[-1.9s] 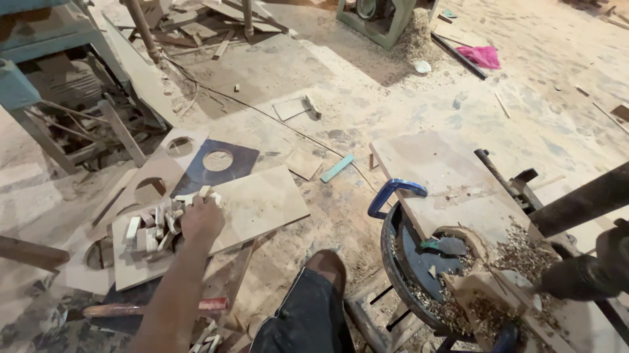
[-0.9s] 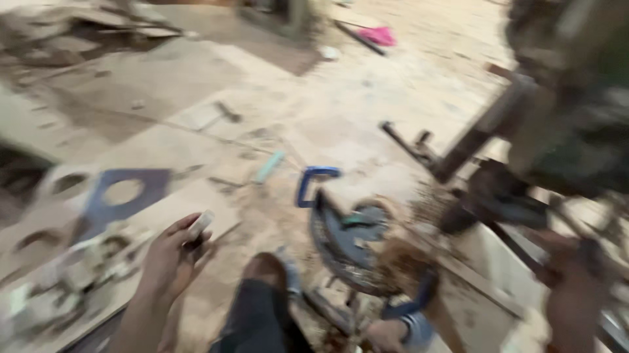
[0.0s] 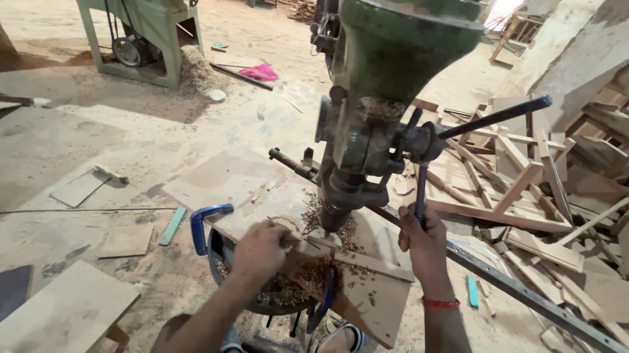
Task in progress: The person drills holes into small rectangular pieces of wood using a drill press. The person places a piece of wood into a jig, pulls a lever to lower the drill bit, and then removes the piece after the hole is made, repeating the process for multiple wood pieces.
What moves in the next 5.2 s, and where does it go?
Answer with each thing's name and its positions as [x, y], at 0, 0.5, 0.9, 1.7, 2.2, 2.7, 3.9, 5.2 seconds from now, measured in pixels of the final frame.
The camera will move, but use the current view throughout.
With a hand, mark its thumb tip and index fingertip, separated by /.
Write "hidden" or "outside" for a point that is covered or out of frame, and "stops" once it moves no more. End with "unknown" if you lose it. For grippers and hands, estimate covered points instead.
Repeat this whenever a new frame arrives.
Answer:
small rectangular wood block: [290, 236] [310, 247] [315, 243] [311, 240] [314, 241] [313, 242] [316, 241] hidden
left hand: [285, 247]/[290, 237] [290, 246]/[298, 234] [300, 245]/[303, 237] [294, 244]/[300, 237] [301, 243]/[305, 238] [307, 247]/[302, 240] [298, 247]/[305, 231] outside
right hand: [402, 210]/[407, 217] [398, 208]/[402, 215] [397, 207]/[402, 212] [419, 160]/[409, 150] [420, 104]/[408, 97] [409, 78]/[404, 75] [429, 183]/[412, 197] unknown

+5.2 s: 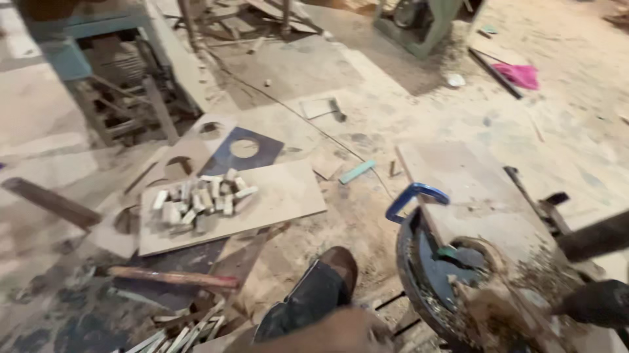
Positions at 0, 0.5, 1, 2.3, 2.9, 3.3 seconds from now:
small rectangular wood block: [231, 176] [233, 175] [312, 192] [560, 308] [551, 299] [546, 291]
left hand: [371, 332]/[371, 321] [250, 193]/[243, 187] [300, 192]/[309, 195] [522, 287]/[510, 274] [503, 279]/[503, 266] [502, 277]/[501, 269]

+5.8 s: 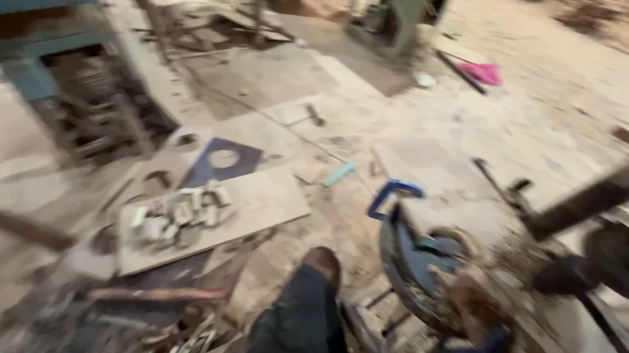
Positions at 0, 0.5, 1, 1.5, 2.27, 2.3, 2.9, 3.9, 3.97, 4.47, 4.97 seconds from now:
small rectangular wood block: hidden [175, 201] [179, 191] [425, 246] [471, 259] [472, 259] [471, 257] [467, 260] [467, 259] [471, 256] [477, 260]
left hand: [314, 332]/[314, 329] [224, 200]/[217, 192] [178, 201]/[172, 199] [407, 249]/[411, 244] [449, 251]/[449, 249] [448, 250]/[449, 248] [444, 248]/[448, 242] [444, 253]/[446, 251] [444, 254]/[446, 251] [449, 253]/[456, 239] [454, 255]/[461, 243]

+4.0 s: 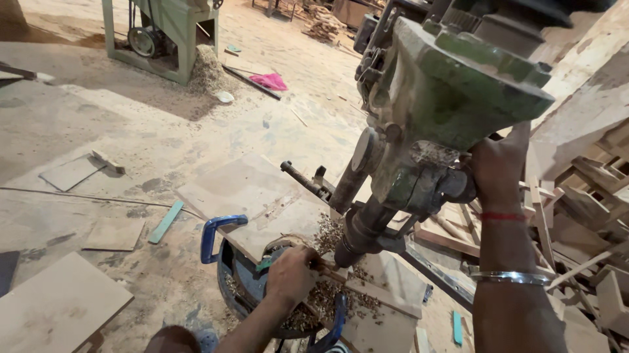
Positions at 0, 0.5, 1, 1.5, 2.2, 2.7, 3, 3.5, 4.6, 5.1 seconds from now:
small rectangular wood block: [333, 270] [335, 266] [339, 268] outside hidden hidden hidden hidden hidden hidden
small rectangular wood block: hidden hidden hidden hidden hidden hidden [171, 313] [332, 274] [337, 268] [330, 266]
left hand: [317, 270]/[319, 266] [321, 267]/[323, 251] [324, 267]/[327, 254] outside [154, 352]/[146, 351] outside [172, 321]/[155, 319] [311, 275]/[318, 266] [318, 268]/[320, 260] [315, 268]/[314, 266]
right hand: [470, 122]/[495, 100] [458, 152]/[448, 155] [463, 238]/[437, 252] [450, 245]/[430, 258] unknown

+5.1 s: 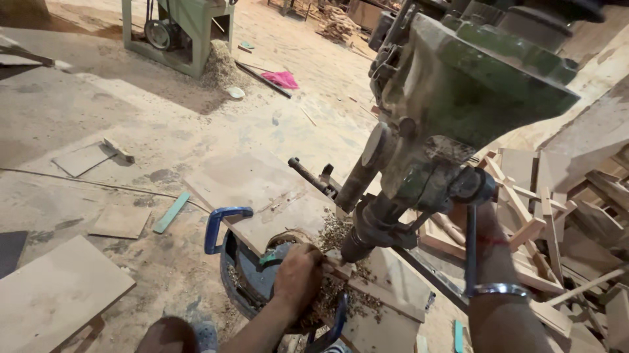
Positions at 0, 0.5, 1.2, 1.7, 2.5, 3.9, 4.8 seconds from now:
small rectangular wood block: [338, 266] [340, 270] [339, 269] [341, 271] [273, 330] hidden hidden
small rectangular wood block: outside outside outside outside outside outside [110, 320]
left hand: [324, 267]/[322, 264] [329, 269]/[324, 262] [324, 270]/[325, 262] [325, 268]/[335, 259] [249, 334]/outside [72, 328]/[56, 318] [91, 330]/[114, 318]
right hand: [461, 174]/[451, 169] [487, 141]/[476, 138] [487, 138]/[511, 116] [462, 213]/[442, 212] [443, 246]/[435, 262] unknown

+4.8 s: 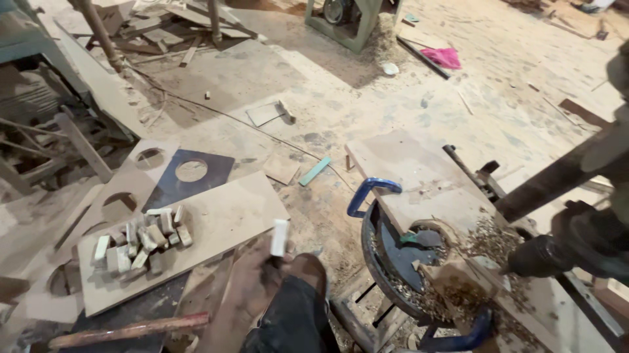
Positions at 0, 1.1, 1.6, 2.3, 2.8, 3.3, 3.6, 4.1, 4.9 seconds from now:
small rectangular wood block: [279, 238] [494, 265] [505, 278] [515, 279] [509, 270] [504, 268] [502, 268] [500, 268] [497, 270]
left hand: [266, 241]/[279, 238] [457, 251]/[466, 236] [463, 262]/[464, 254] [463, 265]/[475, 257] [458, 258]/[473, 246] [468, 255]/[475, 247] [470, 262]/[470, 251] [468, 263]/[470, 250] [457, 258]/[470, 249]
right hand: outside/[613, 286] outside outside outside outside outside outside outside outside

